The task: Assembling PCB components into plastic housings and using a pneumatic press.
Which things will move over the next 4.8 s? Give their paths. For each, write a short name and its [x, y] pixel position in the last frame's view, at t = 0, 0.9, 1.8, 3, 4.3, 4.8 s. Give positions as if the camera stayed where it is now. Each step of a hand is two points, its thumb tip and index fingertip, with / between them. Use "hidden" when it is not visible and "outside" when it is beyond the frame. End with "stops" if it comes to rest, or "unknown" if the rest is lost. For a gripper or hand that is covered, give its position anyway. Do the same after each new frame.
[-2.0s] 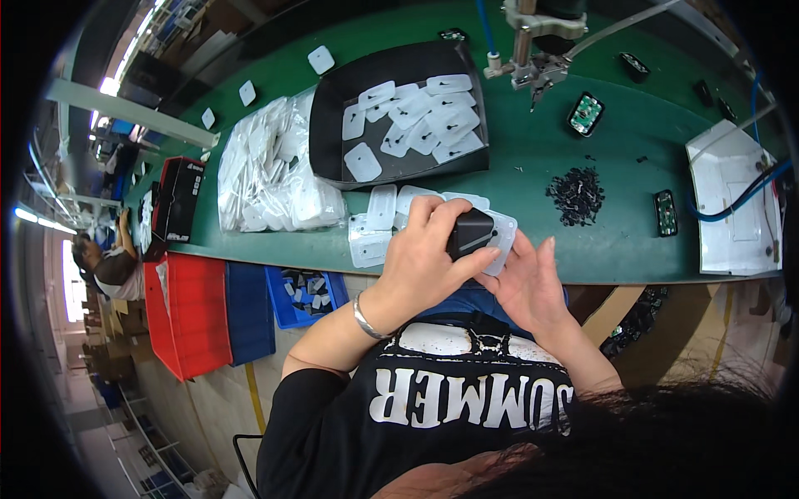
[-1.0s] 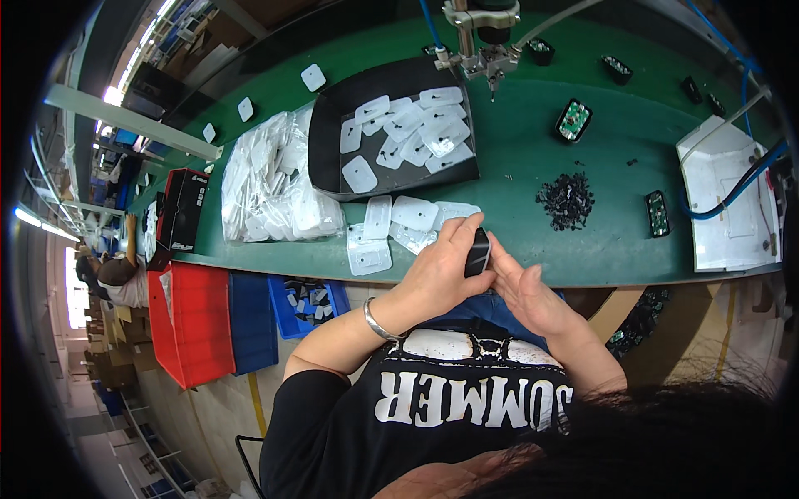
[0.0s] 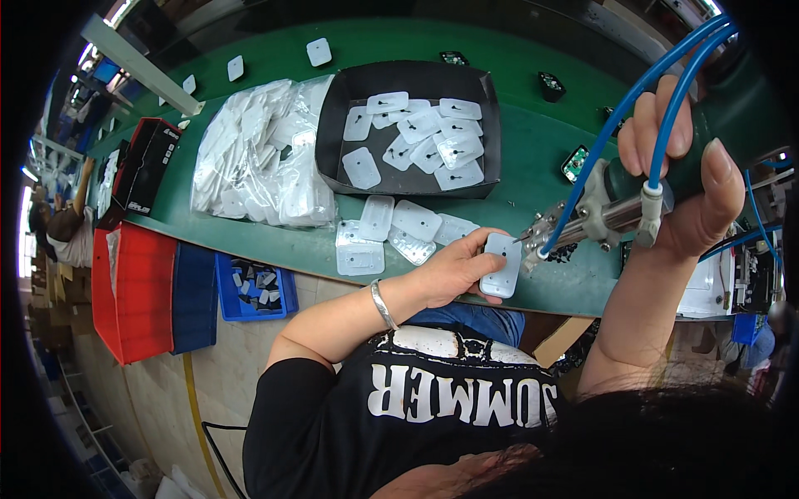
white plastic cover: [501, 264] [482, 254] [499, 247] [509, 250] [361, 47] [335, 49]
green pneumatic screwdriver: [687, 168] [698, 191] [686, 217] [686, 219] [688, 75] [674, 96]
black housing with circuit board: [454, 59] [454, 59] [454, 59] [454, 59] [454, 59] [419, 61]
left hand: [511, 261]/[520, 244] [490, 247]/[495, 231] [508, 243]/[513, 228] [517, 244]/[524, 227] [372, 49]/[365, 45] [414, 67]/[442, 57]
right hand: [720, 155]/[655, 68] [748, 180]/[700, 80] [713, 240]/[685, 86] [742, 224]/[695, 77] [662, 101]/[697, 71] [573, 136]/[583, 119]

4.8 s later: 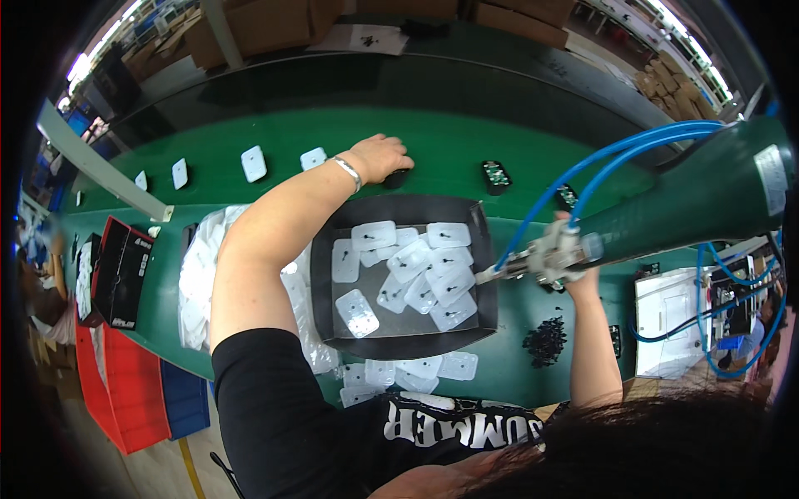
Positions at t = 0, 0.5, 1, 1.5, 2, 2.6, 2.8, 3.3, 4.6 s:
black housing with circuit board: [395, 173] [303, 198] [448, 435] [437, 426] [471, 391] [479, 372] stops
black housing with circuit board: [496, 176] [537, 192] [607, 250] stops
white plastic cover: [458, 366] [458, 366] [458, 366] [458, 366] [512, 390] [514, 420] [502, 421] [491, 423] [505, 416]
small black plastic pin: hidden hidden hidden hidden hidden hidden hidden [561, 304] [508, 402]
left hand: [388, 176]/[417, 162] [310, 220]/[307, 181] [456, 470]/[471, 410] [451, 426]/[454, 400] [475, 380]/[480, 362] [502, 435]/[507, 389] [497, 432]/[504, 393] [487, 437]/[496, 400] [507, 434]/[508, 398]
right hand: [554, 243]/[564, 222] [539, 204]/[538, 183] [605, 256]/[625, 240] [480, 380]/[486, 358] [517, 398]/[531, 371] [513, 426]/[535, 394] [509, 428]/[526, 397] [573, 308]/[574, 300] [514, 405]/[520, 400]

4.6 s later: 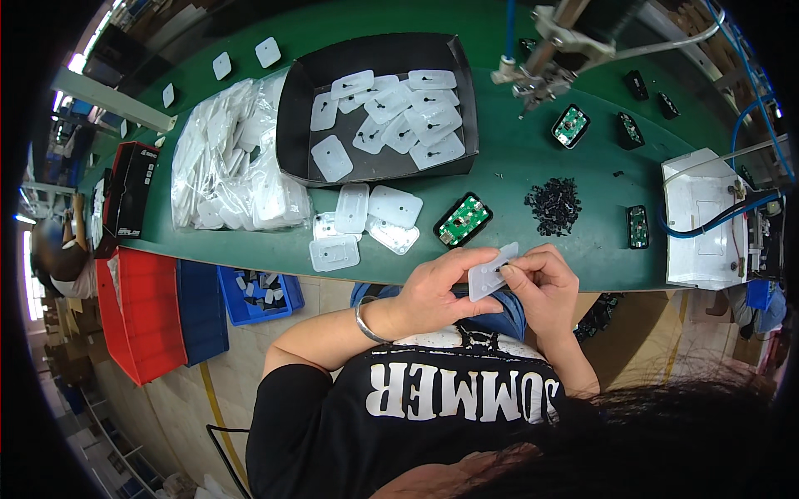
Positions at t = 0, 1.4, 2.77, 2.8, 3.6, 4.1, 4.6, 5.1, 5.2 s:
green pneumatic screwdriver: [584, 27] [584, 27] [584, 27] [584, 27] [584, 27] [584, 27] [584, 27] [681, 78] [708, 100]
black housing with circuit board: [463, 221] [463, 221] [444, 262] [443, 261] [519, 257] [516, 255] hidden hidden hidden
white plastic cover: [492, 272] [479, 262] [533, 260] [533, 261] [529, 261] [505, 260] [479, 259] [486, 237] [490, 234]
small black plastic pin: [502, 266] hidden [537, 253] [537, 254] hidden hidden hidden hidden hidden
left hand: [500, 311]/[500, 253] [483, 265]/[483, 247] [468, 256]/[475, 229] [469, 256]/[476, 231] [525, 269]/[536, 239] [518, 287]/[529, 234] [480, 264]/[492, 224] [494, 237]/[491, 212] [496, 235]/[499, 210]
right hand: [510, 272]/[518, 265] [500, 272]/[511, 273] [588, 245]/[543, 220] [588, 245]/[542, 219] [577, 247]/[516, 217] [575, 258]/[524, 217] [725, 194]/[734, 118] [723, 37]/outside unknown

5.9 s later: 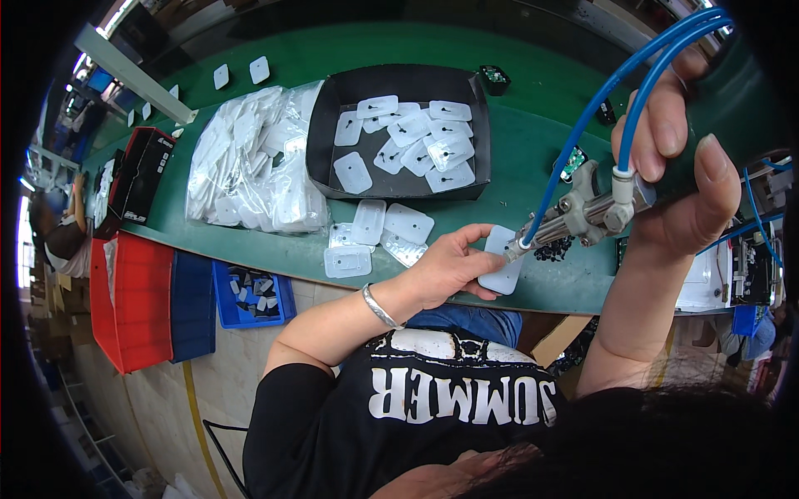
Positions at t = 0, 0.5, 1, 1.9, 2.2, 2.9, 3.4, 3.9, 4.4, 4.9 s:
green pneumatic screwdriver: [693, 162] [699, 177] [695, 200] [694, 200] [690, 209] [712, 221] [682, 90] [662, 89] stops
white plastic cover: [502, 259] [480, 253] [498, 245] [500, 246] [511, 248] [485, 279] [352, 41] [331, 56] stops
black housing with circuit board: [493, 79] [493, 79] [493, 79] [493, 79] [493, 79] [493, 79] [493, 79] [493, 79] [358, 25] [267, 173]
left hand: [510, 260]/[513, 236] [485, 255]/[483, 231] [503, 247]/[504, 226] [495, 236]/[504, 226] [507, 235]/[518, 228] [489, 272]/[494, 254] [358, 41]/[357, 33] [445, 78]/[485, 68] [393, 21]/[384, 33] [296, 179]/[312, 161]
right hand: [721, 156]/[665, 42] [739, 172]/[697, 138] [731, 204]/[679, 66] [742, 201]/[689, 73] [742, 220]/[686, 73] [780, 248]/[736, 108] [662, 96]/[678, 67] [639, 234]/[652, 209] [432, 175]/[428, 157] [439, 146]/[425, 115]

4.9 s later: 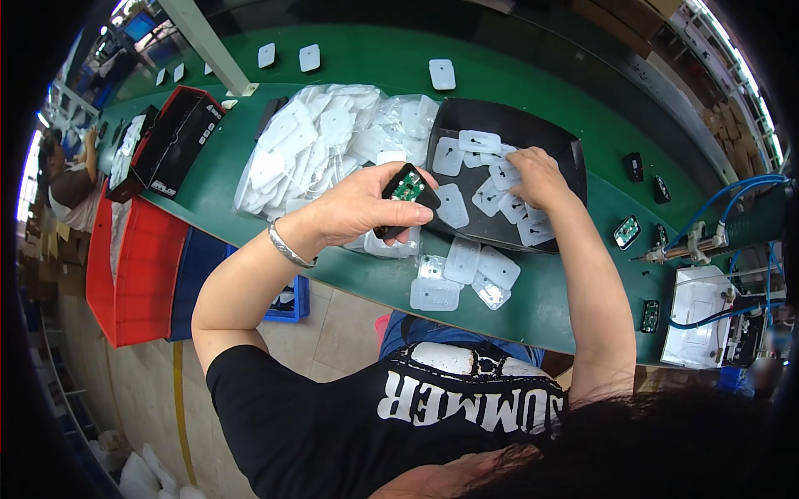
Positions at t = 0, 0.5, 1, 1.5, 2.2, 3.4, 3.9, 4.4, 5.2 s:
black housing with circuit board: [406, 200] [444, 300] [462, 320] [546, 310] [538, 299] stops
white plastic cover: [507, 171] [504, 169] [507, 163] [544, 272] [550, 332] stops
left hand: [436, 213]/[439, 192] [464, 326]/[461, 294] [478, 344]/[483, 297] [537, 333]/[558, 302] [547, 336]/[555, 319] stops
right hand: [524, 191]/[517, 157] [521, 186]/[521, 163] [519, 168]/[520, 159] [566, 281]/[565, 251] [571, 338]/[581, 330] [560, 329]/[566, 326] [565, 330]/[571, 325] [559, 332]/[564, 332] [559, 333]/[566, 336]

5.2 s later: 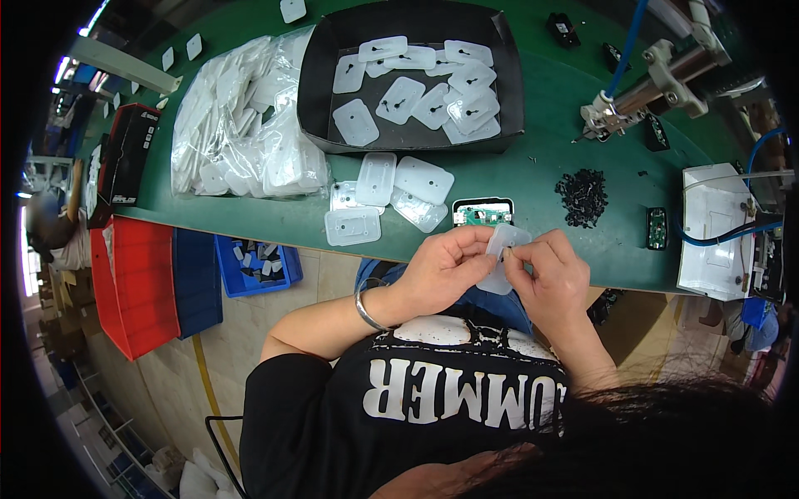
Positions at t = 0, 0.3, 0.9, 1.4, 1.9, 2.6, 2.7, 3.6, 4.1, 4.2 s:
black housing with circuit board: [482, 213] [482, 213] [482, 213] [482, 213] [482, 213] [491, 237] [502, 233] [551, 237] [510, 220] hidden
white plastic cover: [503, 257] [505, 249] [494, 252] [527, 255] [567, 249] [564, 243] [563, 242] [541, 236] [526, 232] [506, 233]
left hand: [501, 262]/[513, 240] [505, 266]/[514, 233] [499, 268]/[506, 231] [530, 264]/[538, 230] [488, 246]/[502, 189] [511, 223]/[518, 205] [509, 195]/[532, 198] [547, 267]/[564, 221] [528, 256]/[533, 191] [513, 242]/[520, 190]
right hand: [518, 256]/[527, 259] [519, 254]/[527, 256] [517, 265]/[523, 257] [544, 260]/[541, 221] [593, 248]/[583, 218] [620, 248]/[588, 208] [619, 248]/[586, 207] [609, 263]/[562, 209] [645, 257]/[626, 175] [712, 181]/[736, 121]

